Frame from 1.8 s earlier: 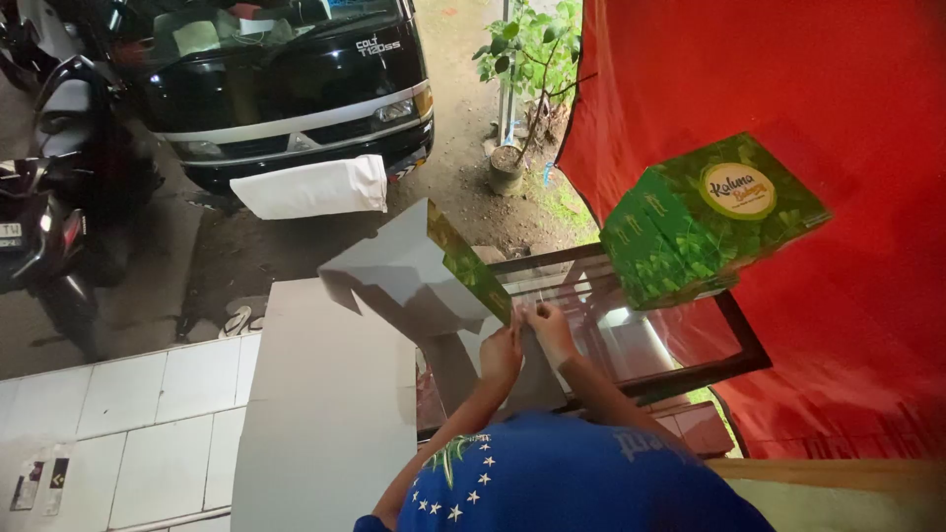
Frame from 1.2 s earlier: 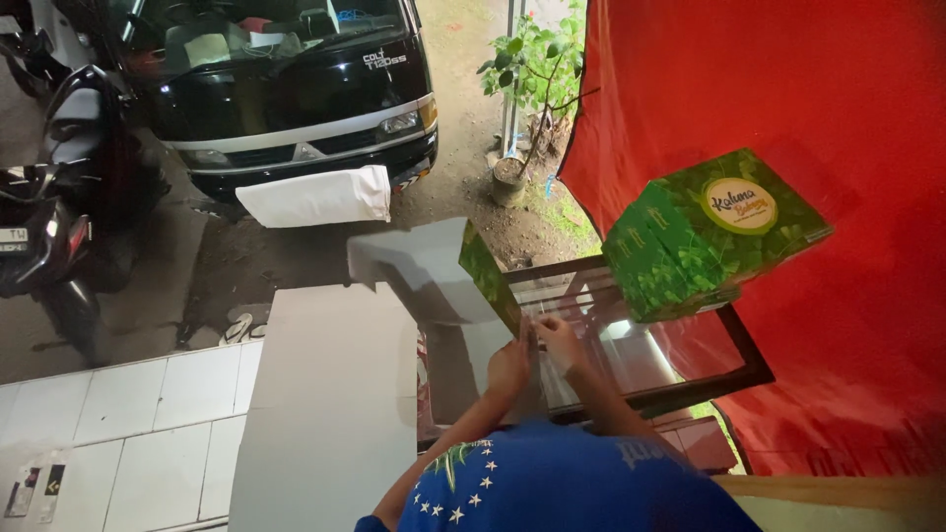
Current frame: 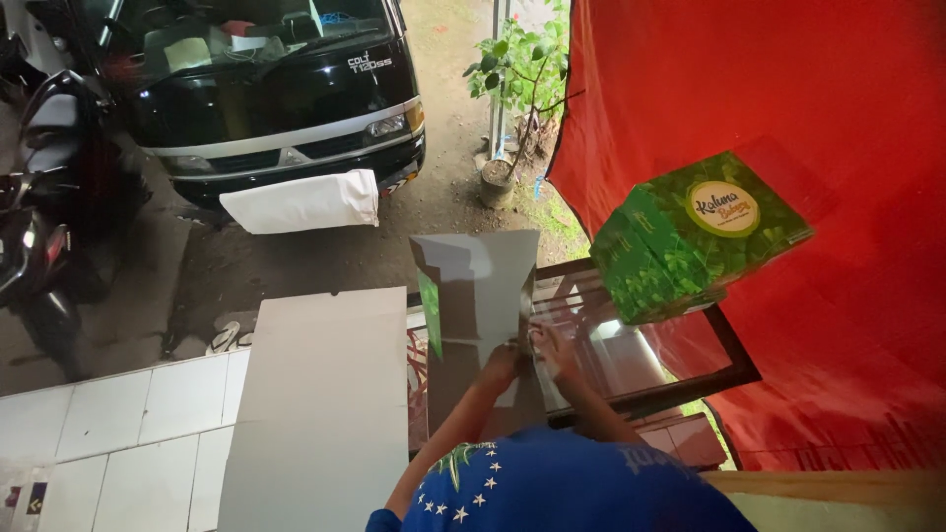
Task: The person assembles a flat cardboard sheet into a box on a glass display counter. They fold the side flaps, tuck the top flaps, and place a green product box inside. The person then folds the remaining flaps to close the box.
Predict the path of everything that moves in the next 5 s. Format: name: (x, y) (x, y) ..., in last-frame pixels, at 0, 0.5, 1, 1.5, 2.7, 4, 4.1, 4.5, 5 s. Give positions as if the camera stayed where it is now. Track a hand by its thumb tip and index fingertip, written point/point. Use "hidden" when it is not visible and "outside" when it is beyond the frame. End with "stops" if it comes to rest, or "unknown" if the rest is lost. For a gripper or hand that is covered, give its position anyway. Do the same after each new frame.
green Kaluna Bakery box: (476, 318) (478, 310) (478, 326) (459, 332) (465, 325) (469, 320) (468, 322) (486, 326) (529, 330)
left hand: (525, 358)/(523, 356) (527, 347)/(520, 342) (509, 296)/(501, 283) (506, 292)/(504, 275) (517, 309)/(514, 303) (506, 310)/(508, 292) (508, 310)/(511, 295) (487, 300)/(479, 290) (444, 312)/(436, 320)
right hand: (534, 337)/(529, 327) (510, 296)/(542, 249) (537, 296)/(537, 277) (521, 313)/(520, 300) (531, 295)/(531, 291) (518, 321)/(531, 296) (513, 325)/(528, 298) (538, 308)/(552, 271) (596, 272)/(612, 256)

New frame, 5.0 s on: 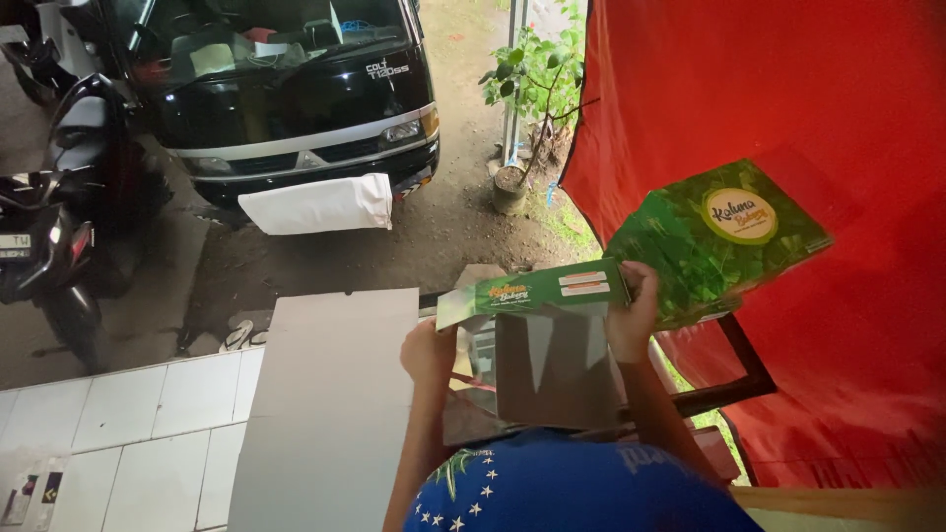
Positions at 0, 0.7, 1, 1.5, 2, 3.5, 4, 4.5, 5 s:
green Kaluna Bakery box: (540, 337) (527, 341) (533, 347) (531, 341) (544, 337) (516, 340) (506, 337) (506, 344) (516, 375)
left hand: (454, 317)/(446, 324) (469, 320)/(466, 317) (497, 340)/(496, 326) (477, 317)/(475, 310) (500, 322)/(495, 310) (475, 322)/(451, 297) (457, 347)/(447, 318) (448, 329)/(451, 328) (446, 356)/(452, 333)
right hand: (608, 279)/(625, 264) (555, 320)/(544, 342) (545, 308)/(537, 323) (535, 314)/(545, 309) (522, 330)/(524, 320) (519, 326)/(513, 311) (538, 339)/(555, 322) (554, 318)/(557, 327) (568, 333)/(567, 327)

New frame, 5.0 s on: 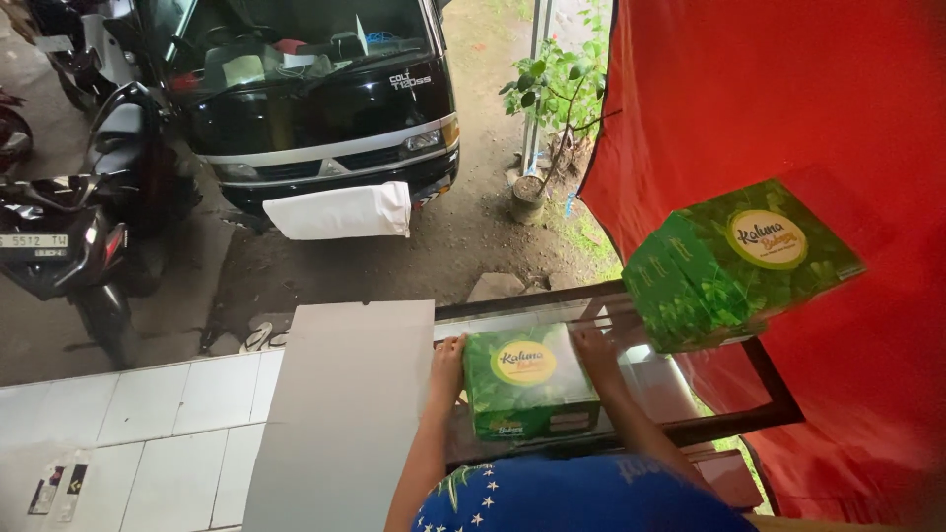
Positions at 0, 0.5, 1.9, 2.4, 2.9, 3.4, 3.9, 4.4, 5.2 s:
green Kaluna Bakery box: (528, 378) (523, 372) (524, 369) (527, 363) (524, 367) (519, 369) (512, 362) (533, 318) (696, 260)
left hand: (458, 357)/(464, 334) (476, 359)/(477, 361) (478, 368)/(478, 366) (469, 357)/(471, 357) (480, 372)/(464, 362) (478, 373)/(463, 368) (467, 371)/(459, 370) (466, 347)/(452, 329) (630, 276)/(628, 253)
right hand: (581, 338)/(580, 332) (563, 350)/(564, 340) (564, 347)/(569, 336) (577, 346)/(577, 341) (573, 368)/(575, 349) (566, 370)/(568, 354) (560, 368)/(565, 359) (606, 361)/(616, 317) (794, 274)/(778, 262)

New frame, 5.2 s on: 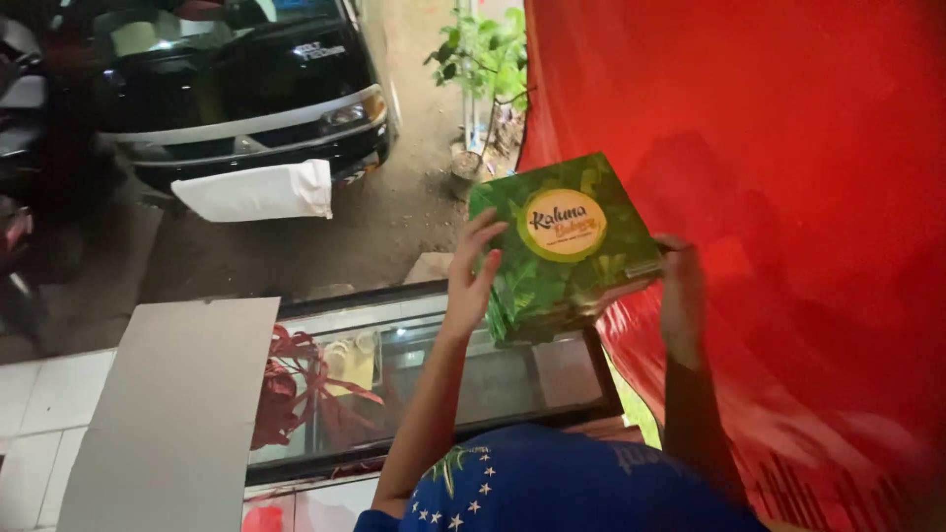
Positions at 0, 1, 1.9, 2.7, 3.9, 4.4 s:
green Kaluna Bakery box: (565, 233) (516, 269) (239, 444) outside outside hidden
stack of green bakery boxes: (547, 288) (471, 325) outside outside outside outside
left hand: (501, 250)/(504, 228) (412, 355)/(434, 338) outside outside outside outside
right hand: (668, 246)/(658, 235) (492, 298)/(476, 296) (282, 430)/(266, 443) outside outside outside

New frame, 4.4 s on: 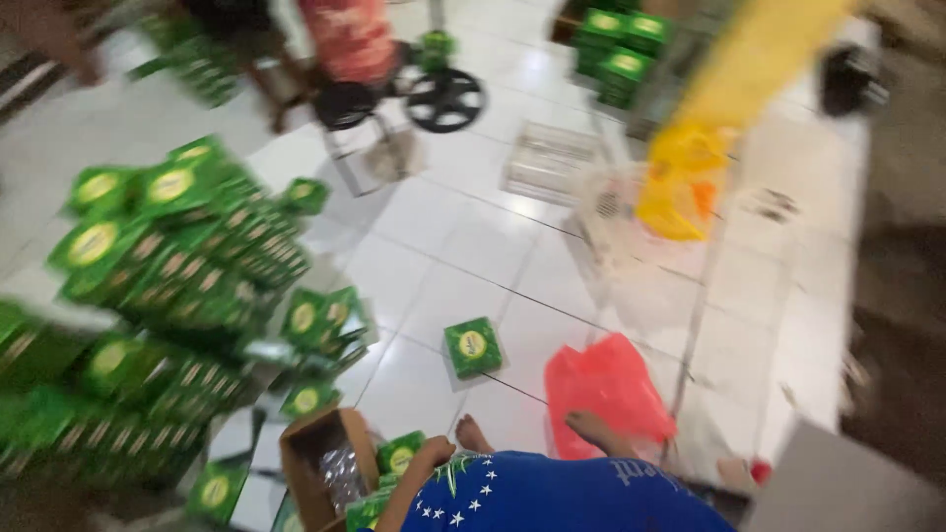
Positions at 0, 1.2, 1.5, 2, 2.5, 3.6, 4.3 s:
grey and green cardboard box blank: (857, 488) (872, 380) (890, 417) (838, 404) (866, 382) outside outside
left hand: (462, 444)/(452, 450) (854, 302)/(842, 273) (868, 338)/(861, 309) (822, 326)/(825, 301) (877, 484)/(909, 438) outside (916, 526)/(940, 465)
right hand: (564, 418)/(564, 419) outside outside outside outside outside outside

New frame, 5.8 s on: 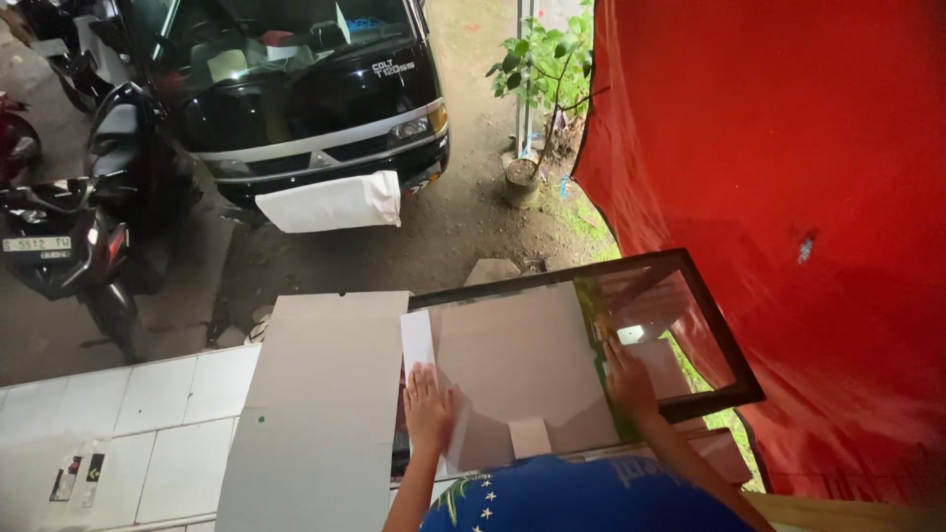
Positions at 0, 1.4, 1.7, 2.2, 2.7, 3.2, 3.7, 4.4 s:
grey and green cardboard box blank: (510, 372) (510, 371) (514, 374) (519, 386) (525, 392) (522, 392) (500, 395) (488, 397)
left hand: (448, 387)/(423, 363) (455, 387)/(426, 366) (453, 389)/(425, 367) (449, 365)/(415, 344) (432, 372)/(421, 353) (570, 412)/(563, 381) (508, 381)/(523, 372) (435, 395)/(455, 391)
right hand: (609, 372)/(606, 340) (612, 371)/(616, 352) (618, 388)/(625, 375) (619, 378)/(631, 375) (629, 363)/(627, 360) (591, 339)/(563, 336) (523, 380)/(520, 356) (521, 385)/(520, 359)

